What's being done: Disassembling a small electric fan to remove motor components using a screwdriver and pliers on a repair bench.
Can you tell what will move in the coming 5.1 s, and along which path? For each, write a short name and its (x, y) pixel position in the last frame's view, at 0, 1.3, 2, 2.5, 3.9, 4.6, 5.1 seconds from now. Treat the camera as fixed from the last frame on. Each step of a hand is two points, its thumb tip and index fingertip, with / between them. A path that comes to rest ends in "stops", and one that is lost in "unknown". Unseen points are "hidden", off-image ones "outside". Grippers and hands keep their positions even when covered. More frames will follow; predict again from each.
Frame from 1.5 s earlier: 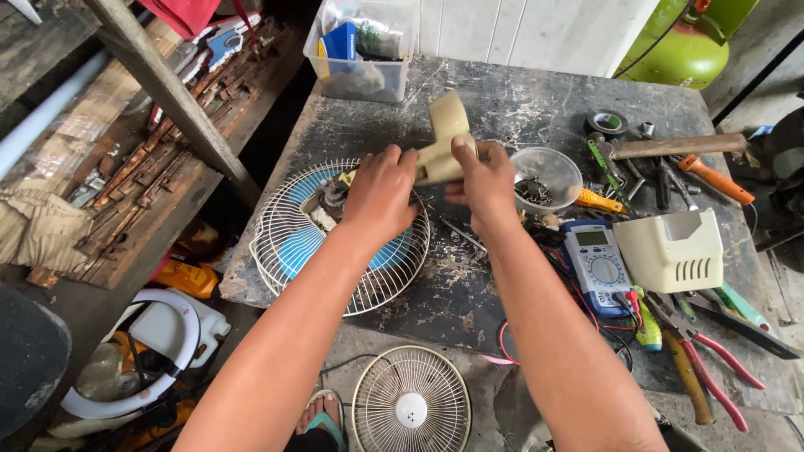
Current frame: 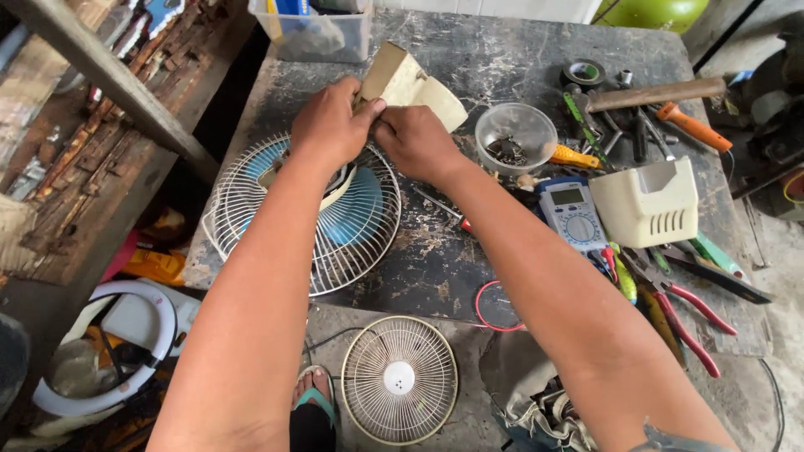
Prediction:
cream plastic fan base with neck bracket: (408, 85) (413, 95) (408, 91) (412, 95) (426, 92) (433, 100) (416, 87)
red-handled pliers: (672, 301) (672, 301) (491, 199) (439, 146) (425, 152) (425, 162) (565, 167)
left hand: (382, 101)/(362, 101) (377, 114)/(372, 107) (387, 103)/(374, 103) (389, 104)/(375, 104) (423, 113)/(399, 77) (429, 117)/(406, 66) (409, 95)/(379, 56)
right hand: (380, 124)/(392, 142) (784, 375)/(765, 334) (471, 220)/(463, 224) (450, 182)/(457, 169) (446, 182)/(447, 156) (450, 206)/(443, 181) (617, 207)/(606, 189)

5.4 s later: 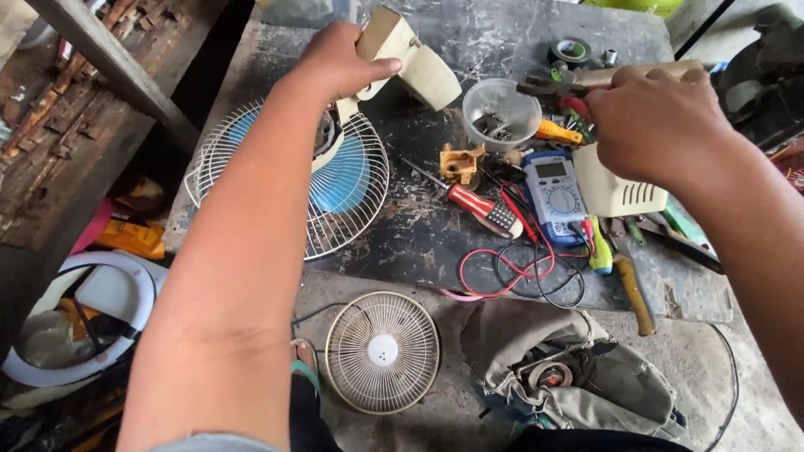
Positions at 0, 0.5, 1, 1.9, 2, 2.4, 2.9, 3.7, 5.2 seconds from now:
fan head with blue blades and wire cage: (291, 176) (294, 179) (297, 176) (304, 169) (304, 170) (307, 173) (298, 173) stops
red-handled pliers: (565, 97) (463, 190) (434, 228) (427, 222) stops
yellow-green screwdriver: (599, 246) (599, 246) (599, 246) (599, 246) (599, 246) (597, 238) (645, 306) (462, 148) (397, 99)
left hand: (399, 64)/(369, 57) (373, 55)/(360, 62) (370, 58)/(359, 60) (374, 58)/(365, 54) (376, 59)/(364, 53) (379, 59)/(370, 54) (374, 61)/(358, 50) (370, 52)/(362, 69) (372, 70)/(370, 62)
right hand: (623, 132)/(595, 121) (504, 209)/(494, 208) (426, 253)/(438, 226) (670, 216)/(661, 228) (632, 250)/(639, 255) (589, 262)/(605, 246) (659, 339)/(661, 313) (467, 164)/(466, 136) (409, 108)/(407, 101)

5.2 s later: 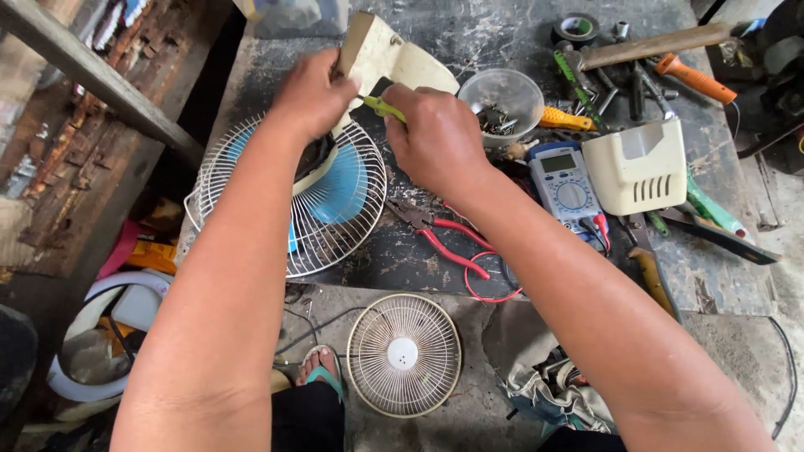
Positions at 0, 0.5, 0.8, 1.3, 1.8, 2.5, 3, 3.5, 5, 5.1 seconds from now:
cream plastic fan base with neck bracket: (392, 60) (383, 58) (369, 51) (371, 58) (390, 70) (402, 91) (402, 91) (399, 87) (392, 95) (387, 88)
yellow-green screwdriver: (381, 108) (385, 104) (373, 98) (385, 104) (386, 131) (399, 178) (422, 206) (394, 168) (419, 196) (419, 196)
left hand: (356, 79)/(355, 70) (368, 113)/(348, 10) (386, 81)/(362, 9) (373, 109)/(353, 29) (353, 100)/(359, 84) (374, 92)/(377, 102) (365, 86)/(367, 104) (369, 90)/(370, 102) (351, 151)/(344, 93) (340, 145)/(339, 97)
right hand: (394, 116)/(392, 108) (390, 83)/(400, 72) (368, 29)/(370, 16) (366, 7)/(393, 21) (390, 145)/(388, 119) (408, 198)/(402, 167) (427, 231)/(428, 208) (386, 184)/(395, 161) (414, 136)/(402, 54) (412, 123)/(400, 46)

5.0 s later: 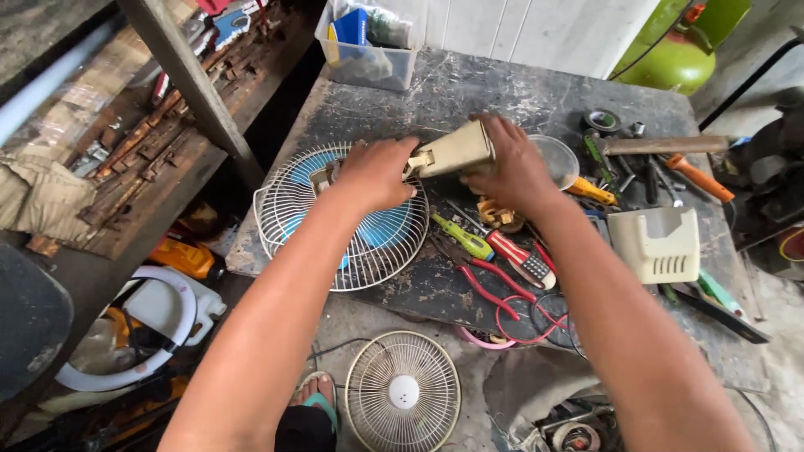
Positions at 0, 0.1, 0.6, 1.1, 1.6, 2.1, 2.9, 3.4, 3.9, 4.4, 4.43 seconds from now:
fan head with blue blades and wire cage: (343, 213) (344, 214) (343, 215) (341, 214) (329, 209) (335, 221) (330, 223) (333, 223) (329, 227) stops
cream plastic fan base with neck bracket: (457, 151) (454, 144) (456, 125) (456, 132) (443, 119) (449, 140) (448, 145) (449, 146) (446, 146) (444, 136) (445, 134)
thin dark metal hex key: hidden hidden hidden hidden hidden hidden hidden hidden (534, 196) (425, 161) (425, 159)
left hand: (413, 190)/(414, 142) (404, 183)/(409, 144) (404, 184)/(396, 146) (416, 177)/(396, 141) (404, 177)/(381, 133) (406, 188)/(388, 151) stops
right hand: (470, 187)/(475, 120) (469, 176)/(472, 114) (475, 123)/(462, 118) (461, 165)/(462, 117) (485, 206)/(484, 195) (506, 263)/(514, 250) (603, 248)/(584, 246) (563, 260)/(560, 258) (545, 221)/(553, 221) (441, 165)/(445, 161) (440, 164)/(445, 159)

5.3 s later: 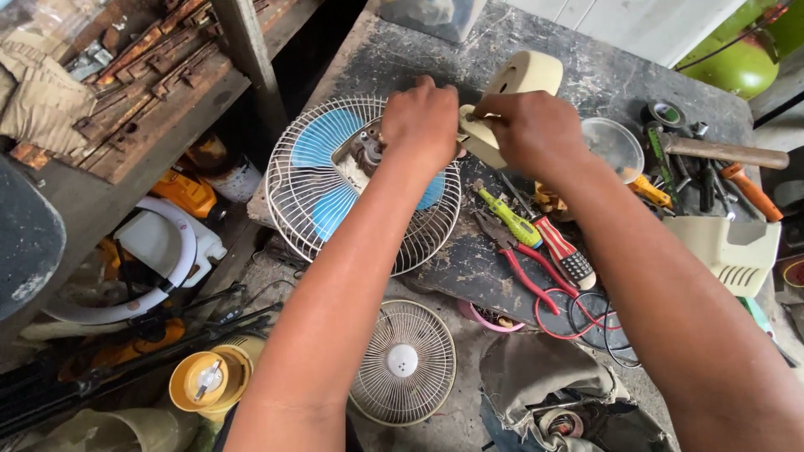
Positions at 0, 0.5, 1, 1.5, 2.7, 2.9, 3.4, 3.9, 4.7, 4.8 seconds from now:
fan head with blue blades and wire cage: (363, 185) (364, 185) (363, 184) (365, 187) (390, 192) (397, 189) (382, 191) (373, 188) stops
cream plastic fan base with neck bracket: (513, 90) (515, 94) (522, 88) (509, 109) (533, 82) (528, 77) (519, 82) (523, 83) (525, 61) (524, 65)
thin dark metal hex key: (482, 118) (486, 119) (470, 116) (669, 134) (578, 258) (576, 259) (602, 228) (563, 175) (496, 83) (504, 80)
left hand: (460, 146)/(446, 111) (446, 136)/(445, 110) (442, 134)/(443, 112) (464, 146)/(444, 110) (516, 107)/(484, 72) (518, 79)/(488, 60) (472, 144)/(464, 91) (447, 128)/(450, 109) (462, 122)/(452, 115) (456, 124)/(449, 125)
right hand: (486, 120)/(478, 116) (495, 130)/(478, 114) (469, 118)/(473, 109) (659, 133)/(657, 134) (576, 266)/(604, 255) (576, 267)/(602, 253) (580, 243)/(600, 215) (489, 75)/(545, 43) (472, 86)/(508, 32) (478, 78)/(518, 36)

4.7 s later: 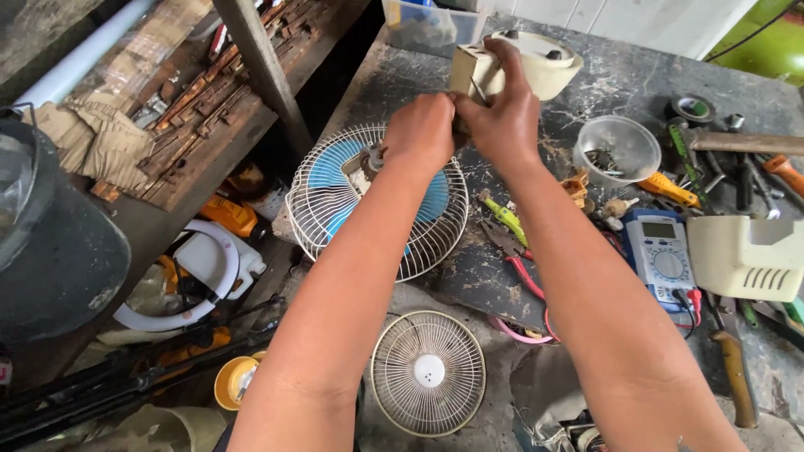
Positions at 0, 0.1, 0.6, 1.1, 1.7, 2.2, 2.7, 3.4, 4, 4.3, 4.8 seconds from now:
cream plastic fan base with neck bracket: (509, 69) (508, 73) (498, 45) (505, 72) (465, 43) (505, 58) (480, 53) (511, 87) (473, 67) (516, 79) (497, 60)
thin dark metal hex key: (480, 93) (487, 89) (457, 91) hidden hidden hidden hidden hidden hidden hidden hidden
left hand: (457, 132)/(447, 126) (453, 135)/(447, 136) (435, 129)/(438, 119) (457, 146)/(455, 125) (460, 141)/(438, 121) (466, 148)/(445, 144) (465, 144)/(443, 131) (464, 142)/(451, 135) stops
right hand: (458, 98)/(485, 46) (462, 90)/(495, 48) (444, 98)/(456, 35) (545, 42)/(575, 51) (491, 11)/(518, 5) (553, 28)/(587, 4) (513, 19)/outside (570, 73)/(555, 86) (554, 22)/(559, 19) (577, 65)/(565, 75) (581, 11)/(563, 38)

